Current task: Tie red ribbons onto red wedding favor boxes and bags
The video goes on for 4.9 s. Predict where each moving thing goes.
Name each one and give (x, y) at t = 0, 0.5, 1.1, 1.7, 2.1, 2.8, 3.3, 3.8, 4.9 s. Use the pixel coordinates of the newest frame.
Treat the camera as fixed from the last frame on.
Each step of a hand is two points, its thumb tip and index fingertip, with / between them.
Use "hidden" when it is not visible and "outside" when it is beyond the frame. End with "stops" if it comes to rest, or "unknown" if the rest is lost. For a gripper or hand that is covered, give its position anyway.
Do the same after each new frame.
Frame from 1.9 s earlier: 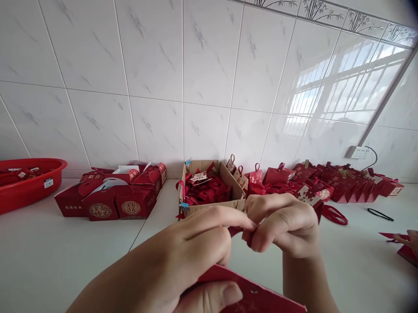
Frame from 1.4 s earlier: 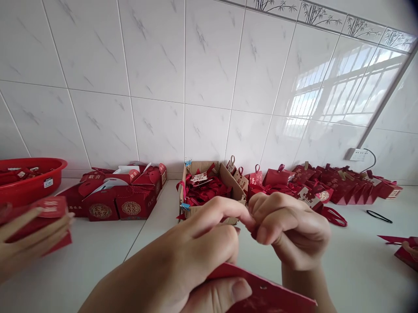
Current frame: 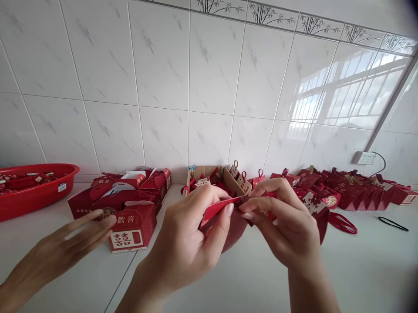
red patterned gift bag: (227, 222) (229, 222) (231, 234) (230, 238) (234, 225) (238, 219) (230, 219) (209, 212) (217, 215)
dark red handle strap: (251, 215) (250, 215) (254, 214) (256, 215) (254, 216) (257, 231) (240, 229) (230, 200) (248, 189)
left hand: (226, 210)/(230, 212) (227, 212)/(234, 214) (230, 210)/(232, 219) (231, 209)/(231, 218) (229, 210)/(233, 215) (244, 222)/(239, 228) (234, 211)/(225, 216) (209, 184)/(198, 180) (213, 187)/(209, 187)
right hand: (247, 207)/(242, 212) (249, 211)/(245, 213) (252, 213)/(249, 213) (252, 213)/(250, 215) (251, 211)/(249, 214) (248, 209)/(254, 195) (275, 210)/(241, 204) (224, 205)/(236, 203) (263, 191)/(259, 195)

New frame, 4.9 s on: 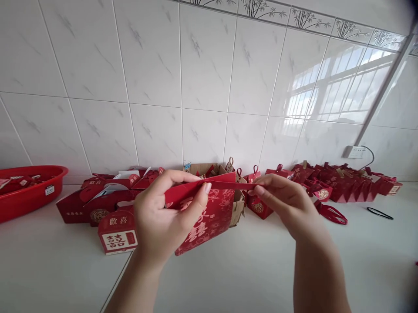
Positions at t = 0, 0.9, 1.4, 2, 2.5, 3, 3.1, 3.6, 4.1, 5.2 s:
red patterned gift bag: (208, 213) (233, 229) (229, 231) (233, 235) (233, 242) (227, 237) (225, 235) (225, 228) (228, 231) (216, 228)
dark red handle strap: (240, 186) (269, 219) (263, 222) (263, 223) (265, 227) (261, 227) (258, 230) (254, 235) (263, 240) (273, 263)
left hand: (204, 185)/(200, 185) (233, 221)/(234, 225) (229, 220)/(228, 224) (230, 224)/(229, 226) (233, 225)/(228, 226) (225, 215)/(226, 217) (223, 215)/(226, 217) (221, 216)/(232, 220) (230, 225)/(235, 225) (236, 240)/(236, 232)
right hand: (255, 188)/(252, 192) (252, 200)/(249, 183) (240, 213)/(228, 210) (240, 209)/(225, 215) (241, 212)/(224, 213) (237, 217)/(221, 209) (236, 221)/(221, 207) (240, 224)/(233, 204) (248, 241)/(241, 222) (241, 256)/(240, 249)

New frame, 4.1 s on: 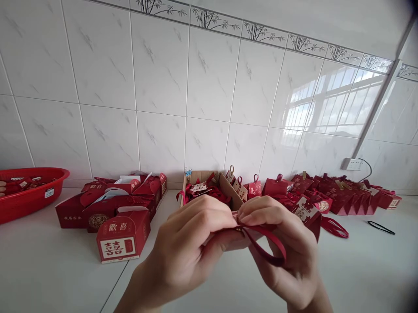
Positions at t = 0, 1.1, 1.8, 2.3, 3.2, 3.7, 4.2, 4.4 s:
red patterned gift bag: (234, 238) (225, 235) (224, 225) (225, 230) (220, 250) (226, 243) (226, 239) (221, 240)
dark red handle strap: (268, 248) (278, 269) (262, 241) (255, 221) (250, 207) (256, 206) (251, 200) (253, 202)
left hand: (236, 232)/(242, 231) (242, 247)/(243, 239) (231, 228)/(233, 230) (229, 219)/(231, 226) (239, 218)/(244, 218) (243, 213)/(242, 209) (241, 207)/(239, 208) (237, 207)/(236, 208)
right hand: (253, 250)/(247, 230) (247, 263)/(247, 255) (238, 244)/(254, 232) (235, 230)/(249, 205) (242, 207)/(236, 207) (246, 202)/(238, 202) (242, 200)/(237, 200) (240, 204)/(235, 202)

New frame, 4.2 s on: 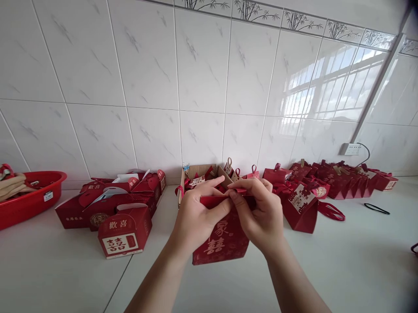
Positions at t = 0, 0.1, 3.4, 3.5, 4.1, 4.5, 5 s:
red patterned gift bag: (222, 230) (217, 232) (281, 213) stops
small red favor box with arched top: (124, 231) (124, 231) (134, 233) (136, 232) (161, 255) (199, 291) (218, 266)
red satin ribbon: hidden hidden hidden hidden hidden (222, 196) (242, 182)
open cardboard box of ribbons: (208, 179) (208, 179) (207, 198) stops
left hand: (234, 199)/(232, 200) (229, 199)/(229, 200) (152, 213)/(139, 208) (149, 225)/(139, 212) unknown
right hand: (235, 192)/(230, 192) (232, 196)/(227, 194) (206, 222)/(213, 237) (205, 230)/(209, 243) (205, 221)/(215, 227) (223, 197)/(218, 192) (254, 177)/(256, 172)

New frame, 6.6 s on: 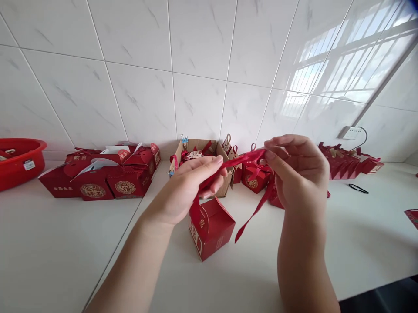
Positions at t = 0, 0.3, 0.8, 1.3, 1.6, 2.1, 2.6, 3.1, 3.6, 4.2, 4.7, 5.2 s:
red satin ribbon: (245, 158) (240, 167) (236, 177) (237, 198) (238, 198) (230, 189) (225, 184) (223, 178) (237, 208) (249, 208) (250, 209) (253, 208)
left hand: (225, 158)/(224, 184) (217, 157)/(208, 185) (228, 172)/(212, 184) (233, 188)/(229, 198) (232, 186)/(221, 197) (217, 187)/(201, 203) (203, 189)/(175, 206) (189, 186)/(186, 194) (224, 192)/(218, 202) (216, 206)/(210, 207) (218, 209)/(218, 205) (220, 214)/(224, 204)
right hand: (267, 154)/(276, 144) (265, 156)/(266, 148) (259, 176)/(246, 166) (232, 190)/(231, 204) (236, 195)/(240, 203) (241, 192)/(243, 193) (246, 182)/(251, 185) (251, 175)/(257, 180) (225, 193)/(224, 201) (237, 196)/(247, 198) (239, 198)/(246, 201) (243, 199)/(250, 203)

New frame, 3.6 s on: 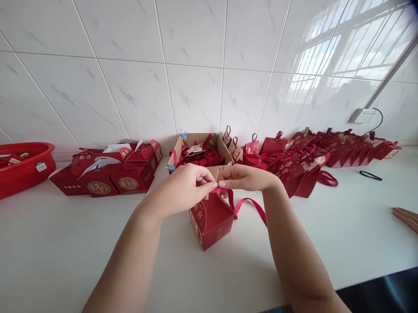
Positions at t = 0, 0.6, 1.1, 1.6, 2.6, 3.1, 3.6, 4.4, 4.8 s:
red satin ribbon: (232, 200) (247, 199) stops
left hand: (218, 184)/(213, 194) (213, 198)/(208, 200) (216, 202)/(216, 197) (217, 206)/(223, 196) (218, 206)/(222, 200) (215, 206)/(221, 198) stops
right hand: (219, 185)/(220, 193) (235, 188)/(245, 190) (236, 190)/(244, 193) (239, 191)/(247, 194) (239, 193)/(246, 195) (240, 191)/(247, 194) (240, 193)/(247, 195) stops

